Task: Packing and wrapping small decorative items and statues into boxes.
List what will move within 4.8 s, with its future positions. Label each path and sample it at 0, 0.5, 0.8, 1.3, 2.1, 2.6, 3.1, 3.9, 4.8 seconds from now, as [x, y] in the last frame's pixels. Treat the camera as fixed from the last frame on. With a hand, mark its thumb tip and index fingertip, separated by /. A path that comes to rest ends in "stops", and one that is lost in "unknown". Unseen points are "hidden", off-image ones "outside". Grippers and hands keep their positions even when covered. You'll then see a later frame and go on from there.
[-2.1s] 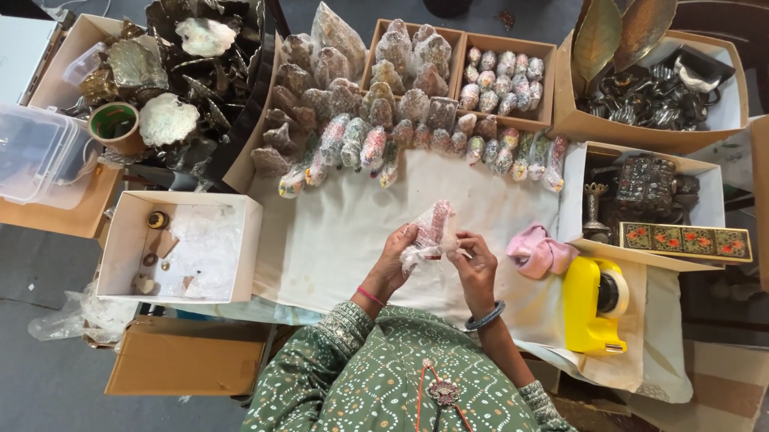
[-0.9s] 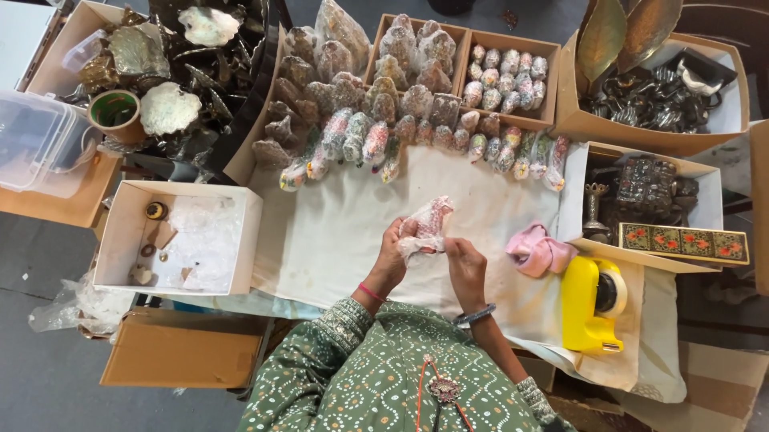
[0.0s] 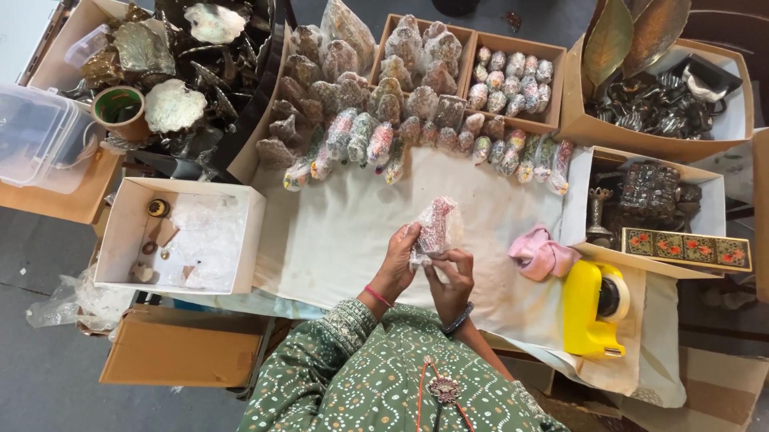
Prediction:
red figurine in bubble wrap: [435, 229] [449, 234] [452, 239] [423, 224] [437, 237] [458, 236] [452, 230] [440, 228] [428, 227]
left hand: [414, 223]/[425, 225] [431, 237]/[437, 227] [444, 257]/[445, 231] [420, 243]/[419, 213] [429, 250]/[440, 230] [446, 257]/[452, 256] [454, 240]/[457, 220] [440, 230]/[441, 219] [425, 225]/[425, 216]
right hand: [426, 265]/[432, 260] [436, 260]/[474, 239] [448, 263]/[464, 255] [461, 269]/[473, 253] [456, 244]/[459, 227] [469, 234]/[453, 233] [452, 237]/[449, 230] [454, 252]/[455, 242] [435, 258]/[433, 249]

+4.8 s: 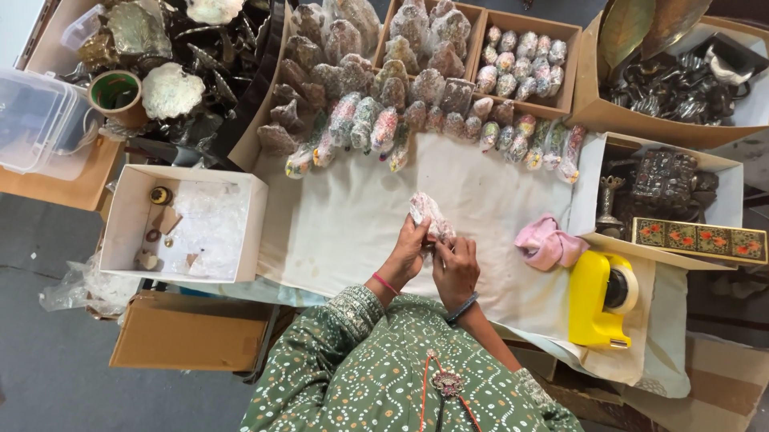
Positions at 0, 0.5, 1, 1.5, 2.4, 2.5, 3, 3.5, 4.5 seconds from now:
left hand: [428, 216]/[428, 207] [419, 211]/[418, 210] [422, 215]/[421, 214] [415, 211]/[418, 210] [434, 228]/[431, 214] [438, 231]/[432, 213] [428, 223]/[427, 213] [430, 227]/[432, 225] [430, 228]/[421, 206]
right hand: [436, 252]/[435, 242] [447, 254]/[451, 240] [437, 254]/[436, 249] [431, 248]/[433, 250] [442, 243]/[444, 226] [443, 241]/[446, 226] [455, 253]/[468, 220] [457, 244]/[459, 239] [443, 235]/[446, 220]

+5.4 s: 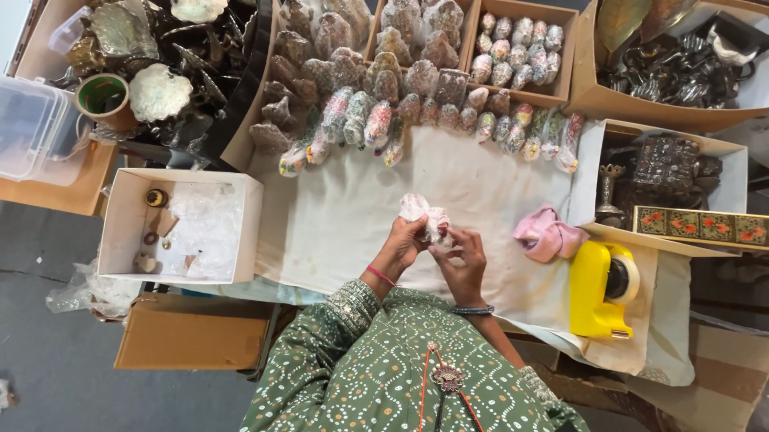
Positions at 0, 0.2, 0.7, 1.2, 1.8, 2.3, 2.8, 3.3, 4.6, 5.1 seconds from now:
red figurine in bubble wrap: [425, 217] [424, 215] [426, 214] [419, 206] [426, 208] [445, 209] [447, 210] [451, 211] [448, 209] [438, 212]
left hand: [426, 215]/[429, 210] [422, 213]/[428, 209] [422, 210]/[429, 206] [426, 209]/[424, 201] [439, 221]/[433, 209] [433, 214]/[436, 195] [441, 226]/[440, 201] [447, 226]/[438, 221] [438, 222]/[439, 203] [432, 217]/[437, 203]
right hand: [434, 246]/[447, 231] [443, 241]/[445, 235] [439, 235]/[451, 226] [437, 235]/[452, 211] [439, 230]/[439, 212] [449, 224]/[452, 215] [450, 227]/[452, 222] [455, 228]/[457, 223] [450, 226]/[450, 220] [442, 233]/[441, 226]

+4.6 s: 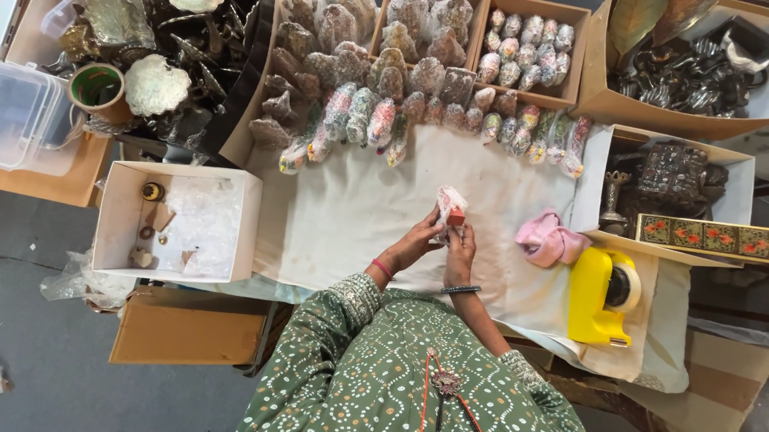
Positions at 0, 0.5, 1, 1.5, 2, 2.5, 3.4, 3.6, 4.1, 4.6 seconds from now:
right hand: [452, 227]/[453, 219] [445, 233]/[444, 225] [452, 236]/[450, 232] [448, 211]/[453, 209] [454, 212]/[457, 212] [451, 216]/[452, 214] [514, 282]/[513, 278] [554, 308]/[552, 305] [608, 325]/[608, 322] [621, 345]/[621, 347]

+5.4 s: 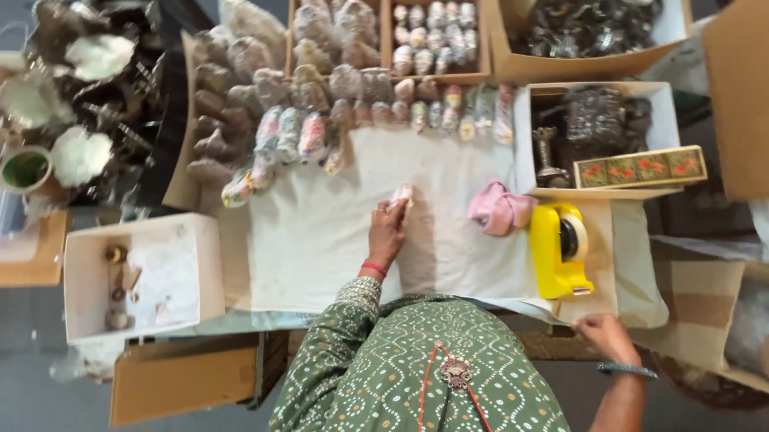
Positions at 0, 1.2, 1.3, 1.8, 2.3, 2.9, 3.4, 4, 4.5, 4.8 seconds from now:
red figurine in bubble wrap: [401, 199] [400, 198] [399, 197] [396, 194] [396, 197] [392, 202] [398, 207] [413, 219] stops
left hand: [398, 221]/[406, 198] [393, 224]/[405, 203] [389, 224]/[402, 202] [391, 215]/[392, 198] [388, 214]/[387, 193] [386, 210]/[383, 194] [398, 219]/[388, 203] [403, 232]/[403, 200] [410, 234]/[413, 218] [410, 242]/[412, 223]
right hand: [575, 318]/[577, 321] [407, 199]/[416, 207] [407, 199]/[412, 205] [402, 199]/[402, 201] [403, 199]/[402, 204] [409, 215]/[412, 211] [405, 219]/[405, 203] [424, 213]/[416, 204] [421, 222]/[417, 215] [419, 241]/[417, 221]

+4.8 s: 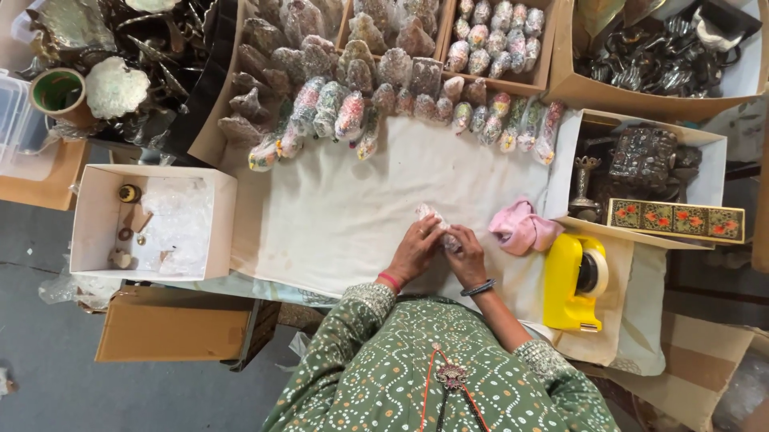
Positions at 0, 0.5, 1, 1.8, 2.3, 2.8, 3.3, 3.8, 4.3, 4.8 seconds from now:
red figurine in bubble wrap: [439, 227] [433, 220] [433, 212] [427, 207] [434, 211] stops
left hand: [435, 246]/[443, 229] [426, 220]/[425, 220] [429, 217]/[418, 215] [438, 218]/[418, 210] [436, 219]/[432, 206] [439, 218]/[434, 208] [440, 222]/[433, 211] stops
right hand: [444, 247]/[447, 227] [443, 240]/[444, 224] [443, 227]/[447, 210] [442, 221]/[437, 205] [452, 217]/[449, 207] [446, 224]/[449, 217] [457, 229]/[458, 216] [452, 233]/[459, 226] [454, 228]/[455, 219] [455, 233]/[451, 222]

